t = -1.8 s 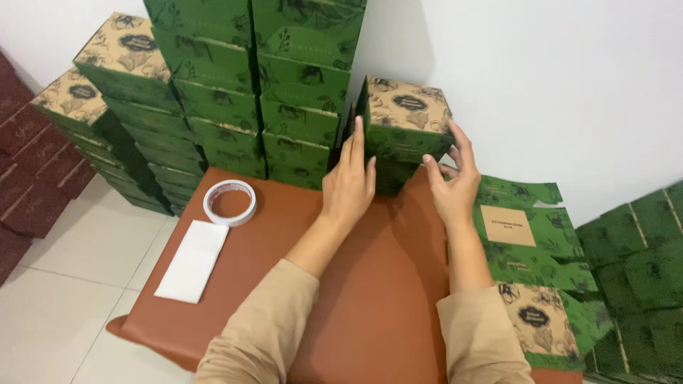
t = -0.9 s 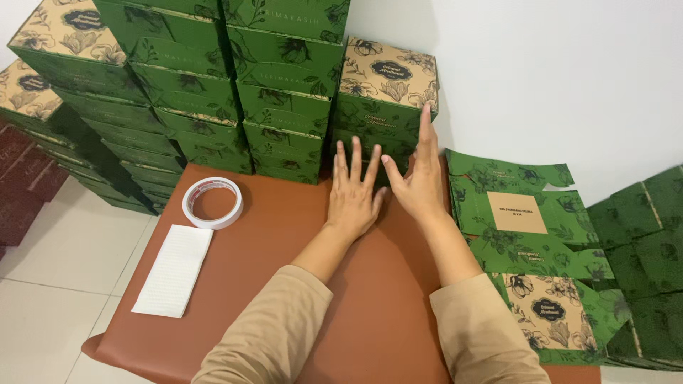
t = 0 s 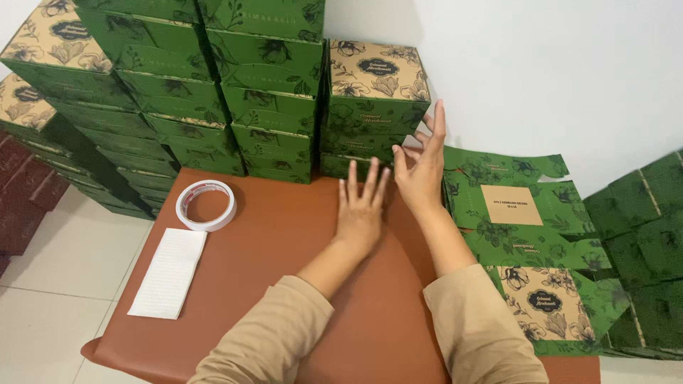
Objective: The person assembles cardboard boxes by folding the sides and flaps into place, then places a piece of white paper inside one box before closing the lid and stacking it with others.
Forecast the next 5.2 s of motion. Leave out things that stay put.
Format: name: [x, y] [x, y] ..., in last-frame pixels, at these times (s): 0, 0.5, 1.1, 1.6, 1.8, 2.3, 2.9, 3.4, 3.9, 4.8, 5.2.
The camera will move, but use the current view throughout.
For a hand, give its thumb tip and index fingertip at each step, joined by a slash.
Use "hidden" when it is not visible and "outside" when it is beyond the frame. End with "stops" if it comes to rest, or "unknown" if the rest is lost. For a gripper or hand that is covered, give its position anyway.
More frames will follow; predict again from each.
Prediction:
green and brown cardboard box blank: [525, 251] [525, 251] [525, 251] [525, 251] [525, 251] [531, 252] [653, 188] [559, 300] [350, 345] [338, 340] [325, 346]
left hand: [380, 212]/[387, 172] [394, 217]/[368, 173] [394, 219]/[370, 176] [395, 220]/[371, 180] [394, 220]/[371, 180] [394, 220]/[371, 181] [391, 219]/[369, 180] [338, 209]/[394, 228] [269, 284]/[254, 233] outside/[378, 352] outside/[375, 338]
right hand: [399, 147]/[444, 105] [399, 147]/[427, 103] [408, 164]/[447, 117] [445, 213]/[479, 204] [453, 211]/[478, 206] [463, 216]/[474, 210] [630, 245]/[610, 239] outside outside outside/[483, 344] outside/[414, 360]

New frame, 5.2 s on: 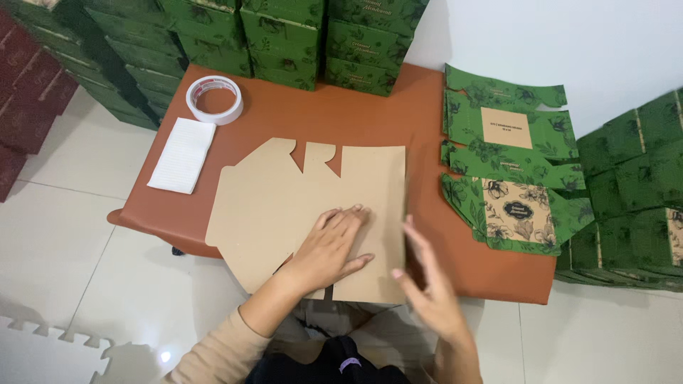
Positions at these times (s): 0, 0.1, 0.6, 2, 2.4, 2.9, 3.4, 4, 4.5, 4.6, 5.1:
green and brown cardboard box blank: [326, 219] [324, 218] [322, 217] [318, 226] [319, 225] [334, 212] [330, 210] [337, 236] [342, 227] [343, 221] [340, 205]
left hand: [372, 256]/[368, 216] [372, 258]/[372, 204] [378, 253]/[378, 211] [357, 284]/[367, 237] [284, 301]/[297, 256] [295, 272]/[303, 243] [305, 279]/[319, 243] [264, 250]/[277, 243] [305, 326]/[319, 266] [298, 313]/[316, 269] [281, 232]/[287, 226]
right hand: [394, 271]/[400, 227] [374, 272]/[379, 230] [387, 265]/[389, 232] [379, 308]/[379, 276] [391, 293]/[422, 262] [433, 284]/[453, 258] [372, 310]/[379, 258] [407, 275]/[378, 258] [353, 319]/[340, 273] [372, 320]/[340, 270] [385, 229]/[381, 237]

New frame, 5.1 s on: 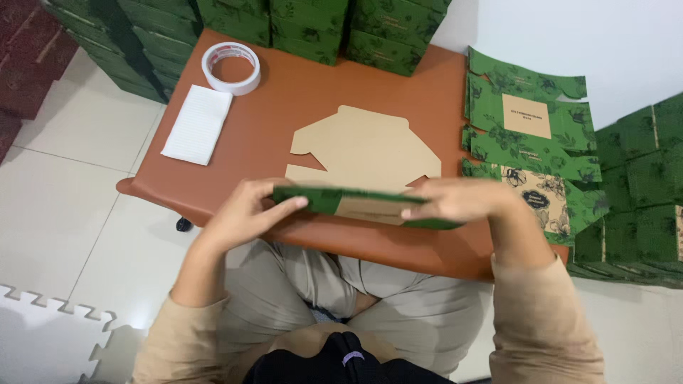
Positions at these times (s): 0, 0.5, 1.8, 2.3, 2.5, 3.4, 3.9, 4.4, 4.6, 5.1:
green and brown cardboard box blank: [363, 181] [361, 176] [369, 169] [402, 195] [420, 204] [397, 165] [396, 161] [390, 156] stops
left hand: [302, 206]/[308, 201] [303, 184]/[289, 170] [305, 188]/[287, 190] [348, 297]/[346, 260] [326, 284]/[340, 227] [386, 235]/[383, 236] [372, 239]/[360, 236] [360, 219]/[352, 206] [354, 210]/[351, 205] [339, 198]/[350, 176]
right hand: [407, 208]/[400, 217] [387, 185]/[385, 153] [353, 193]/[359, 140] [507, 179]/[477, 165] [559, 193]/[545, 160] [419, 250]/[421, 223] [403, 246]/[397, 243] [398, 256]/[395, 236] [366, 259]/[366, 233] [362, 260]/[369, 220]

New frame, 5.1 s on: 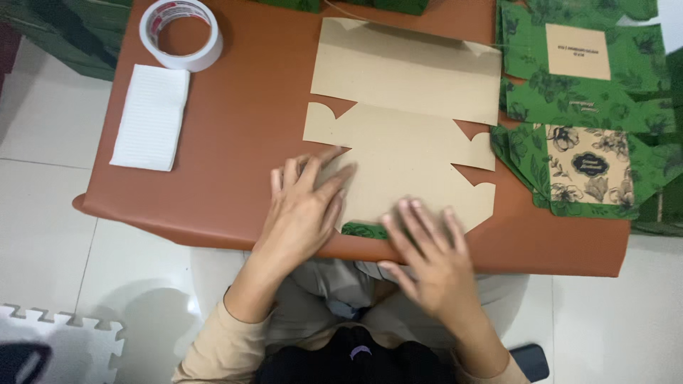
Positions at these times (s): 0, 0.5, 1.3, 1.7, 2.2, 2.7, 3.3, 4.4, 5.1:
green and brown cardboard box blank: [400, 133] [390, 192] [382, 163] [382, 156] [384, 154] [374, 157] [392, 212] [404, 180] [393, 183]
left hand: [342, 193]/[353, 164] [333, 210]/[344, 206] [323, 188]/[326, 169] [321, 181]/[321, 165] [321, 181]/[321, 164] [326, 209]/[335, 201] [342, 267]/[343, 248] [319, 279]/[330, 260] [332, 362]/outside
right hand: [377, 264]/[382, 218] [440, 288]/[413, 275] [414, 167]/[400, 142] [399, 254]/[401, 213] [390, 241]/[386, 207] [433, 211]/[455, 148] [517, 244]/[474, 219] [431, 299]/[454, 261] [555, 246]/[576, 210]

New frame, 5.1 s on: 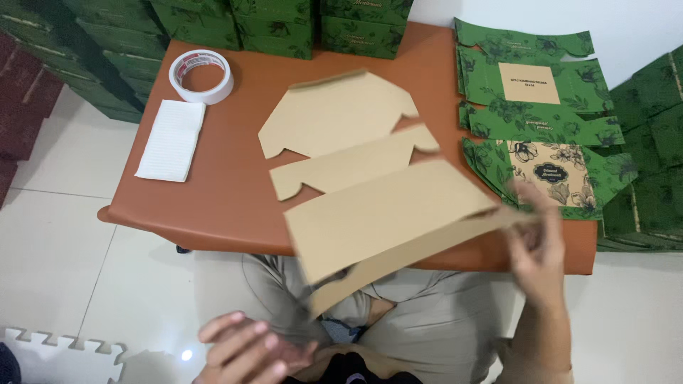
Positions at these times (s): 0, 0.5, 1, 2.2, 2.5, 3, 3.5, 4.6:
green and brown cardboard box blank: [374, 187] [371, 169] [336, 194] [329, 180] [324, 181] [322, 184] [316, 181] [317, 175]
left hand: [319, 340]/[286, 364] [310, 241]/[308, 200] [308, 257]/[334, 237] [414, 262]/[412, 225] [409, 260]/[414, 222] [365, 255]/[403, 218] [335, 232]/[343, 227] [331, 228]/[339, 203]
right hand: [516, 233]/[525, 197] [415, 285]/[399, 272] [437, 273]/[424, 291] [434, 223]/[455, 200] [432, 237]/[421, 227] [451, 234]/[443, 230] [412, 247]/[419, 223] [343, 251]/[332, 231]

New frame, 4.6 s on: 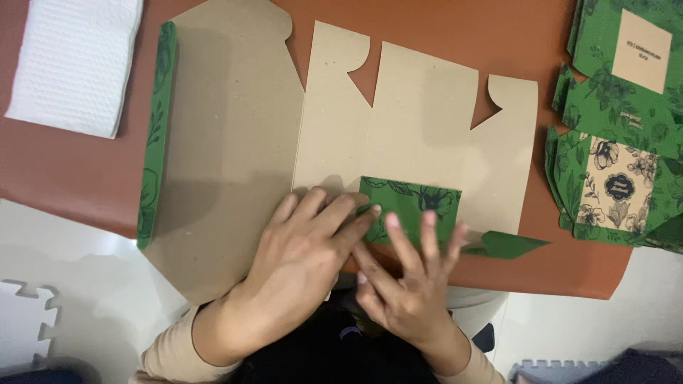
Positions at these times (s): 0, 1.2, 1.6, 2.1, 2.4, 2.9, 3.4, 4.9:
green and brown cardboard box blank: [341, 155] [341, 166] [321, 150] [331, 161] [337, 161] [388, 144] [374, 133] [476, 234]
left hand: [356, 247]/[373, 211] [290, 222]/[290, 182] [268, 222]/[288, 210] [210, 294]/[233, 242] [197, 273]/[220, 240] [252, 237]/[225, 236] [238, 214]/[222, 205] [235, 283]/[258, 231]
right hand: [364, 271]/[353, 243] [336, 240]/[336, 234] [318, 269]/[298, 237] [307, 257]/[283, 234] [270, 261]/[269, 230] [326, 228]/[330, 230] [311, 259]/[295, 224] [679, 240]/outside

